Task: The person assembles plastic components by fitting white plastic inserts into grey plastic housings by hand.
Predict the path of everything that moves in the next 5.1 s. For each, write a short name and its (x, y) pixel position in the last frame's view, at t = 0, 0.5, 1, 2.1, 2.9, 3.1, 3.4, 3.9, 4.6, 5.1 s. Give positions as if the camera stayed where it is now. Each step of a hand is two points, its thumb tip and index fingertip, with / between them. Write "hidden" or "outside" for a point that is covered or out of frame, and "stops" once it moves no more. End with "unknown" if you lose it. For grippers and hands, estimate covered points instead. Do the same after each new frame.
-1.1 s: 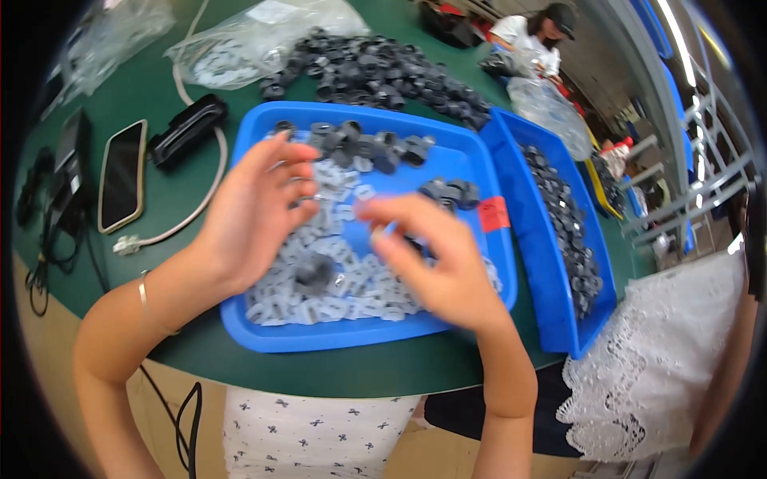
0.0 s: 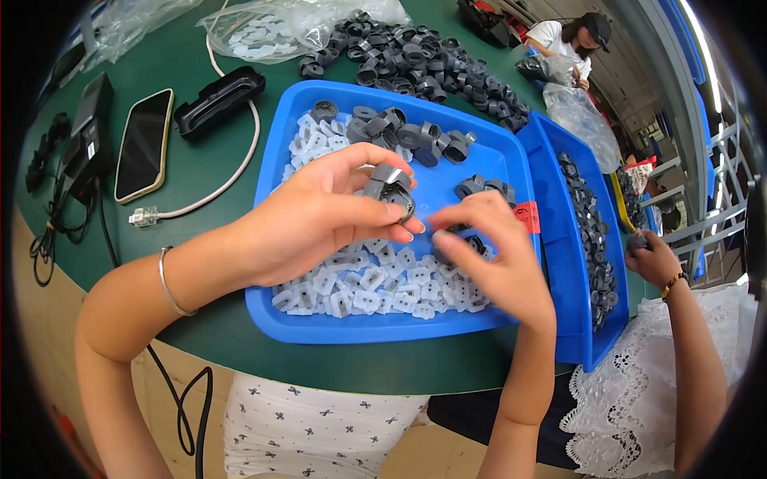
grey plastic housing: (398, 205) (407, 219) (412, 223) (424, 247) (433, 265) (431, 273) (431, 277) (435, 271) (431, 286) (431, 253)
small bunch of grey housings: (385, 182) (378, 211) (381, 223) (374, 220) (383, 231) (386, 239) (386, 245) (383, 236) (394, 247) (389, 263)
white plastic insert: hidden (444, 222) (421, 243) (431, 247) hidden hidden hidden hidden hidden (435, 251)
left hand: (403, 202)/(415, 175) (422, 252)/(425, 220) (404, 260)/(424, 200) (393, 270)/(429, 225) (396, 272)/(451, 240) (391, 272)/(450, 245) (385, 273)/(447, 252) (384, 269)/(451, 237) (394, 279)/(451, 255) (399, 265)/(440, 225)
right hand: (444, 240)/(443, 214) (447, 233)/(449, 208) (427, 246)/(428, 227) (430, 261)/(446, 251) (442, 267)/(443, 234) (445, 269)/(446, 237) (445, 272)/(450, 247) (446, 268)/(449, 233) (434, 276)/(434, 248) (448, 258)/(444, 220)

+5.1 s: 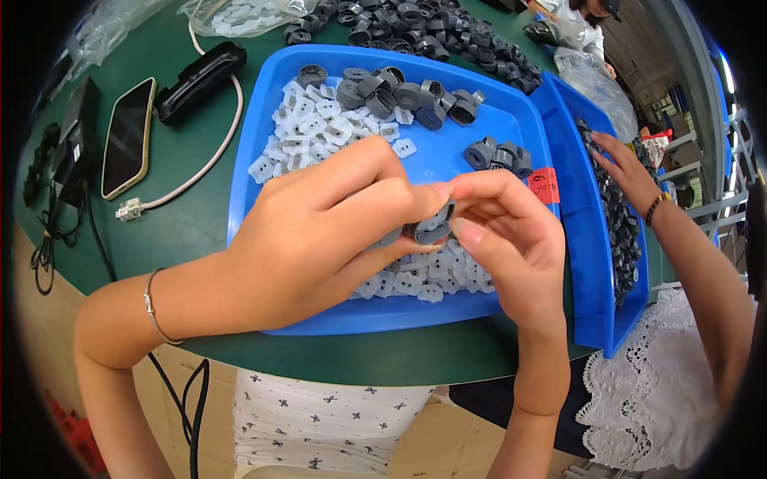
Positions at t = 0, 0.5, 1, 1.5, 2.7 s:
grey plastic housing: (431, 226) (426, 242) (438, 282) (424, 243) (425, 253)
small bunch of grey housings: (386, 238) (384, 253) (375, 268) (382, 255) hidden
white plastic insert: (436, 224) (440, 249) (445, 278) (430, 238) hidden
left hand: (396, 242)/(440, 193) (396, 257)/(443, 213) (412, 312)/(457, 256) (394, 256)/(437, 213) (396, 259)/(437, 218)
right hand: (453, 233)/(447, 186) (445, 246)/(443, 199) (458, 293)/(437, 220) (442, 244)/(431, 205) (438, 240)/(425, 195)

